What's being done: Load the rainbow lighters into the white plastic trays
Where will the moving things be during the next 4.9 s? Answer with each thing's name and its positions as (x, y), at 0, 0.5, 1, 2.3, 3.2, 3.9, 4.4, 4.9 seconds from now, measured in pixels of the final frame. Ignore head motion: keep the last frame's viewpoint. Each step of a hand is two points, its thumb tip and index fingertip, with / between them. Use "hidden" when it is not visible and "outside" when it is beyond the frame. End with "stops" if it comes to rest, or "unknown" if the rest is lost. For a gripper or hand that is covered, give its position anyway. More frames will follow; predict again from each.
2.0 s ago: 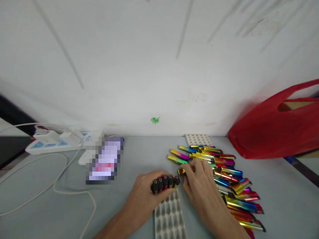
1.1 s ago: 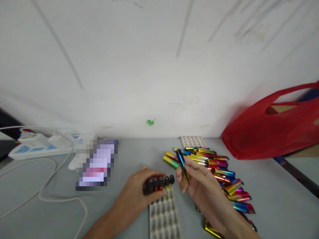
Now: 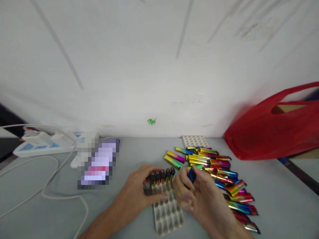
blue and gold lighter: (191, 176) (186, 181) (183, 183) (164, 192) (159, 185) stops
pink and gold lighter: (176, 156) (176, 156) (176, 156) (176, 156) (176, 156) (176, 157) (178, 158) (179, 163)
left hand: (167, 198)/(165, 176) (166, 196)/(164, 175) (164, 200)/(164, 177) (166, 201)/(165, 173) (160, 197)/(162, 174) stops
right hand: (198, 162)/(192, 191) (186, 173)/(184, 193) (185, 173)/(178, 189) (166, 198)/(160, 188) (188, 176)/(184, 169) (184, 174)/(175, 160) (190, 170)/(179, 159) (185, 169)/(180, 161)

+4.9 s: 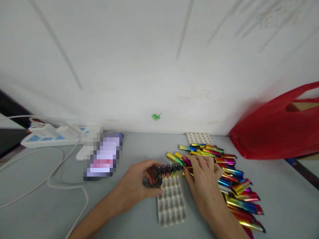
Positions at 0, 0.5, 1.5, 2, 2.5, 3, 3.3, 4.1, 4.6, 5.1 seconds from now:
white plastic tray: (171, 199) (172, 202) (177, 204) (176, 203) (175, 201) (175, 200) (176, 206) (173, 200) (173, 206) (171, 200)
blue and gold lighter: (159, 181) (160, 184) (162, 200) (164, 208) (162, 208) (162, 208) (162, 213) (164, 215) (163, 221) (162, 215)
pink and gold lighter: (183, 159) (183, 162) (194, 167) (223, 187) (237, 235) (238, 227) (241, 234) (194, 188) (198, 188) (199, 184)
left hand: (163, 194)/(164, 173) (165, 196)/(165, 173) (170, 223)/(173, 167) (163, 225)/(173, 168) (159, 225)/(168, 165) (160, 226)/(168, 165) (159, 224)/(171, 169) (157, 223)/(176, 178) (157, 225)/(171, 178) (155, 220)/(167, 176)
right hand: (188, 165)/(183, 157) (189, 164)/(182, 157) (201, 156)/(195, 163) (220, 183)/(206, 181) (228, 233)/(223, 218) (223, 227)/(223, 214) (229, 234)/(225, 219) (184, 167)/(184, 180) (195, 170)/(199, 200) (200, 168)/(202, 198)

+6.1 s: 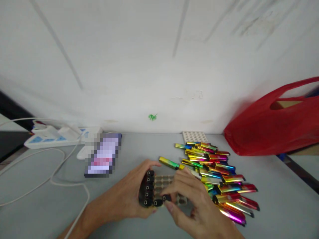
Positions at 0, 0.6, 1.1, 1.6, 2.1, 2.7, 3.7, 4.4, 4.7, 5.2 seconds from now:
white plastic tray: (163, 188) (166, 190) (166, 195) (168, 196) stops
pink and gold lighter: (167, 199) (170, 202) (166, 208) (164, 209) (165, 212) (163, 212) (166, 211) stops
green and gold lighter: (169, 163) (169, 163) (168, 163) (168, 168) (170, 172) (181, 171) (191, 179) (193, 181) (192, 181) (175, 182)
left hand: (153, 208)/(165, 173) (151, 208)/(163, 172) (150, 210)/(161, 173) (157, 211)/(162, 174) (158, 214)/(164, 174) (158, 213)/(161, 181) (157, 215)/(161, 177) stops
right hand: (165, 204)/(165, 206) (179, 176)/(172, 176) (181, 176)/(166, 172) (178, 177)/(165, 173) (176, 175)/(170, 168) (184, 163)/(183, 165) (189, 159)/(195, 195) (190, 161)/(198, 196) (190, 160)/(197, 195) (175, 174)/(170, 183)

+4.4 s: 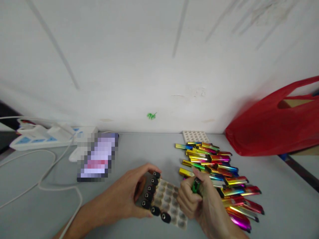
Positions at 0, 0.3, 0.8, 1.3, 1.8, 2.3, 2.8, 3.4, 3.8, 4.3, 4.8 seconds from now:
white plastic tray: (168, 202) (168, 202) (168, 202) (168, 201) (165, 201) (169, 202) (170, 202) (170, 202) (169, 197) (167, 194) (167, 194)
blue and gold lighter: (156, 210) (155, 211) (155, 211) (155, 211) (155, 212) (155, 211) (155, 210) (156, 209) (154, 206) stops
pink and gold lighter: (166, 217) (166, 218) (166, 218) (165, 217) (166, 218) (165, 218) (165, 216) (166, 216) (165, 210) (165, 206) (165, 207)
green and gold lighter: (196, 187) (195, 186) (176, 186) (164, 195) (158, 203) (158, 203) (158, 202) (159, 201) (157, 199) (156, 196) (157, 196)
silver and gold lighter: (186, 173) (186, 173) (186, 173) (186, 173) (186, 173) (186, 173) (184, 169) (181, 173) (196, 171) hidden hidden
left hand: (156, 221)/(161, 180) (156, 221)/(161, 181) (156, 220)/(161, 179) (157, 219)/(161, 178) (157, 218)/(161, 179) (157, 222)/(161, 180) (155, 222)/(160, 179) (155, 225)/(161, 179) (153, 221)/(159, 176) (151, 216)/(158, 174) (151, 216)/(158, 173)
right hand: (193, 164)/(201, 202) (193, 163)/(199, 200) (176, 178)/(170, 188) (162, 200)/(159, 200) (166, 202)/(157, 199) (186, 175)/(184, 171) (182, 174)/(180, 172) (181, 172)/(178, 170) (193, 161)/(193, 168) (192, 177)/(182, 162) (188, 174)/(183, 178)

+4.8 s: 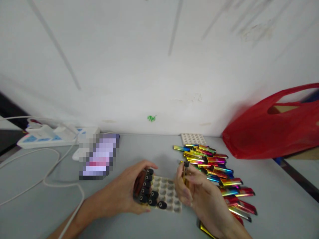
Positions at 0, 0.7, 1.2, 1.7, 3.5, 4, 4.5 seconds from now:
silver and gold lighter: (186, 174) (179, 179) (187, 174) (176, 177) (175, 208) stops
gold metallic lighter: (207, 230) (207, 230) (207, 230) (207, 230) hidden hidden (191, 167)
right hand: (184, 172)/(180, 177) (188, 162)/(184, 192) (189, 163)/(193, 191) (177, 171)/(171, 183) unknown

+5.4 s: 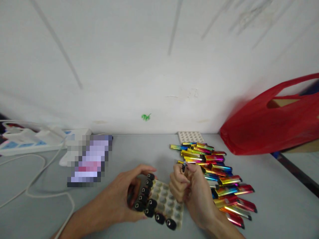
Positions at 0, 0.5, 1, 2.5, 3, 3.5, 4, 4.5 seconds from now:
gold metallic lighter: (184, 170) (171, 173) (158, 184) (155, 194) stops
magenta and gold lighter: hidden hidden hidden (178, 164) (179, 170) (178, 171) (176, 175) (179, 174)
right hand: (182, 159)/(187, 183) (170, 162)/(159, 172) (153, 188)/(153, 184) (170, 165)/(174, 167) (179, 154)/(176, 179) (175, 163)/(181, 181) (175, 159)/(177, 187) (178, 159)/(180, 185)

